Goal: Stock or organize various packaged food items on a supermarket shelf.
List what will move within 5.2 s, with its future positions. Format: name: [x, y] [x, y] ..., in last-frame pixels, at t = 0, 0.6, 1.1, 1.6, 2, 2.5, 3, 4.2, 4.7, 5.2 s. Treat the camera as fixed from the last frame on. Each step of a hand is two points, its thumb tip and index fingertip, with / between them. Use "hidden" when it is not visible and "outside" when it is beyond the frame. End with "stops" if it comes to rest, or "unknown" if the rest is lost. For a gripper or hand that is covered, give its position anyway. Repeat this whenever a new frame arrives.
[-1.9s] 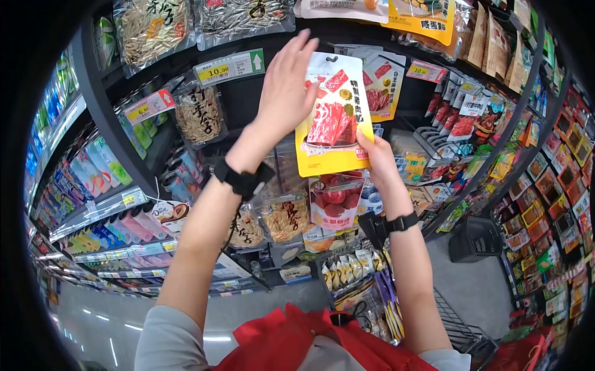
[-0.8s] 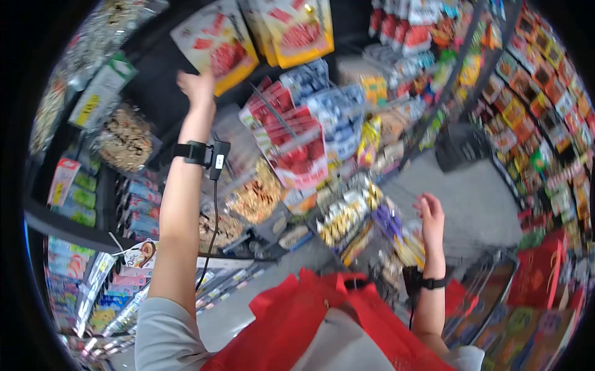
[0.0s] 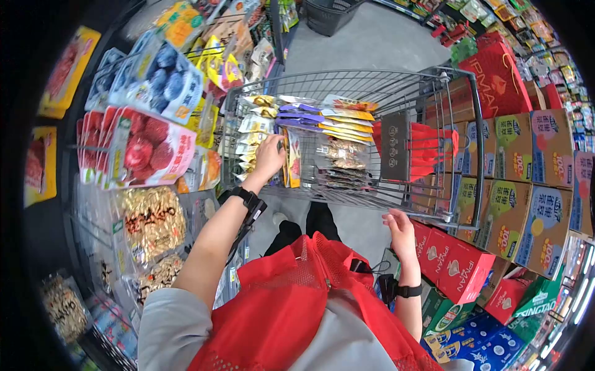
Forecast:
purple and clear dried plum bag: [297, 123] [309, 113] [329, 106] [244, 218] [194, 325] [155, 364] [90, 327] hidden hidden hidden
left hand: [281, 146]/[283, 134] [301, 121]/[303, 119] [304, 111]/[304, 108] [187, 183]/[193, 167] [171, 330]/[149, 303] [185, 370]/[183, 362] [137, 353]/[132, 338] unknown
right hand: [390, 213]/[389, 208] [417, 175]/[415, 172] [390, 153]/[393, 130] [288, 224]/[287, 203] [241, 309]/[230, 281] [188, 356]/[181, 344] [129, 326]/[121, 304] unknown

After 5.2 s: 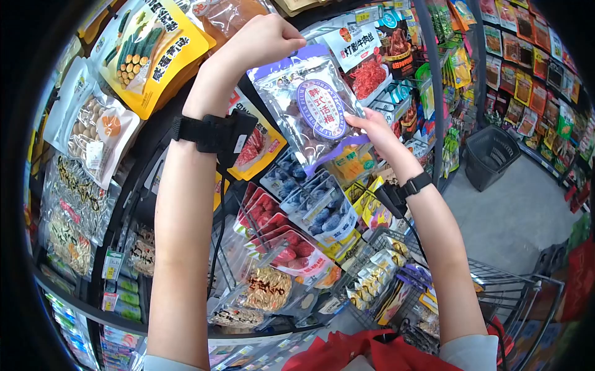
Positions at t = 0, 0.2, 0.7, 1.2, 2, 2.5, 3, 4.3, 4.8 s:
purple and clear dried plum bag: [311, 106] [297, 104] [289, 100] [293, 95] stops
white and clear coated peanut bag: hidden hidden hidden hidden hidden [430, 249] [430, 249] [442, 256] [453, 274]
green and white price tag holder: [321, 28] [320, 32] [317, 40] hidden hidden hidden hidden hidden hidden
left hand: [303, 39]/[296, 35] [299, 45]/[294, 43] [299, 54]/[294, 58] unknown
right hand: [346, 112]/[343, 115] [323, 105]/[324, 106] [298, 106]/[309, 109] unknown

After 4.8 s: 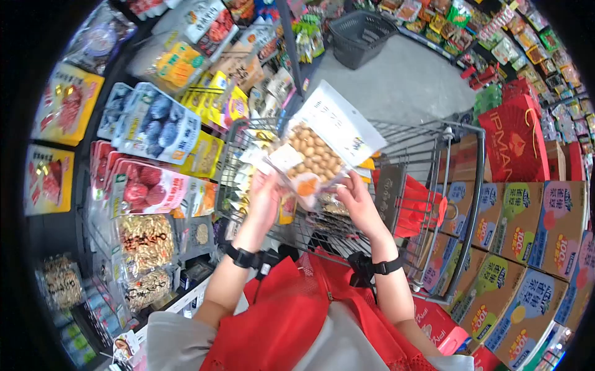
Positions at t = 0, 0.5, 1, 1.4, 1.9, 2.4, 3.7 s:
white and clear coated peanut bag: [321, 146] [232, 256] [119, 353] hidden hidden hidden hidden
left hand: [274, 168]/[276, 155] [195, 306]/[195, 276] outside/[121, 367] unknown
right hand: [340, 186]/[344, 172] [252, 255]/[248, 235] outside/[133, 364] unknown

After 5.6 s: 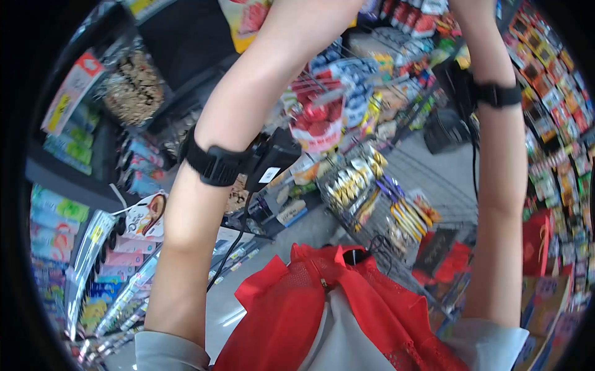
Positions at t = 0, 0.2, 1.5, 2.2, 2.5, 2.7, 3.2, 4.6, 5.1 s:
white and yellow sesame pork jerky pouch: hidden [367, 192] [391, 198] [412, 190] [421, 170] [397, 162] [303, 140] [370, 43] [357, 18]
left hand: outside [365, 94]/[357, 72] [395, 199]/[389, 192] [409, 187]/[409, 182] [415, 161]/[415, 158] [382, 150]/[384, 145] [286, 184]/[288, 174] outside outside

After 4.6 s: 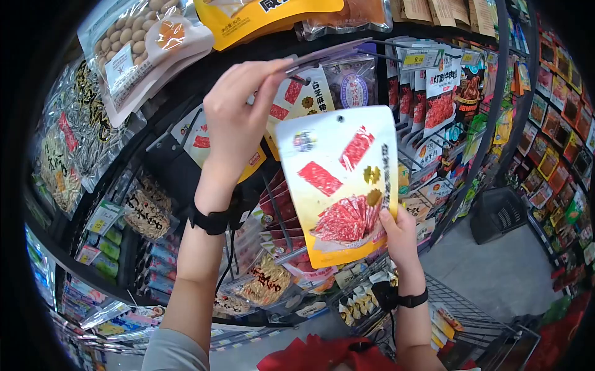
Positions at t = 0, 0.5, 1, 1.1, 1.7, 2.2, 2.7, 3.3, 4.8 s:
white and yellow sesame pork jerky pouch: [340, 185] [324, 153] [308, 137] [306, 130] [314, 118] stops
wire shopping cart: [428, 320] [428, 320] [428, 320] [428, 320] [428, 320] [428, 320] [445, 326] [449, 333] [471, 307]
red and white price tag holder: [325, 54] [317, 55] [322, 80] [318, 82] hidden hidden hidden hidden hidden
left hand: [279, 77]/[282, 61] [271, 69]/[266, 64] [272, 94]/[291, 72] [271, 102]/[290, 77] [325, 267]/[334, 262] [368, 299]/[374, 298] [352, 317]/[366, 307] [371, 313]/[382, 306] [395, 278]/[404, 264]
right hand: [381, 208]/[375, 207] [373, 166]/[367, 166] [337, 130]/[337, 137] [333, 127]/[335, 131] [456, 264]/[463, 255] [442, 355]/[447, 352] outside outside outside

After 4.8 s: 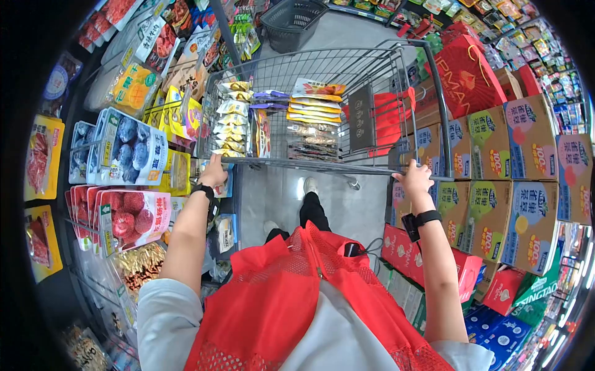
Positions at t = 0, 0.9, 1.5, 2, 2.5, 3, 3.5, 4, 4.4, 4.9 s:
white and yellow pork jerky pouch: [313, 120] [313, 120] [320, 123] [333, 100] [275, 110] [145, 235] [150, 320] [65, 292] [70, 327] hidden
left hand: [225, 170]/[219, 153] [304, 119]/[302, 115] [300, 115]/[298, 116] [317, 95]/[320, 96] [193, 163]/[201, 151] [159, 270]/[155, 255] [132, 368]/[116, 365] [97, 334]/[82, 328] [96, 347]/[90, 343] [93, 361]/[90, 354]
right hand: [395, 174]/[414, 160] [372, 115]/[373, 116] [365, 112]/[366, 114] [346, 119]/[349, 95] [284, 128]/[282, 126] [197, 207]/[201, 181] [158, 299]/[140, 289] [108, 307]/[100, 296] [92, 320]/[83, 307] [83, 333]/[75, 320]

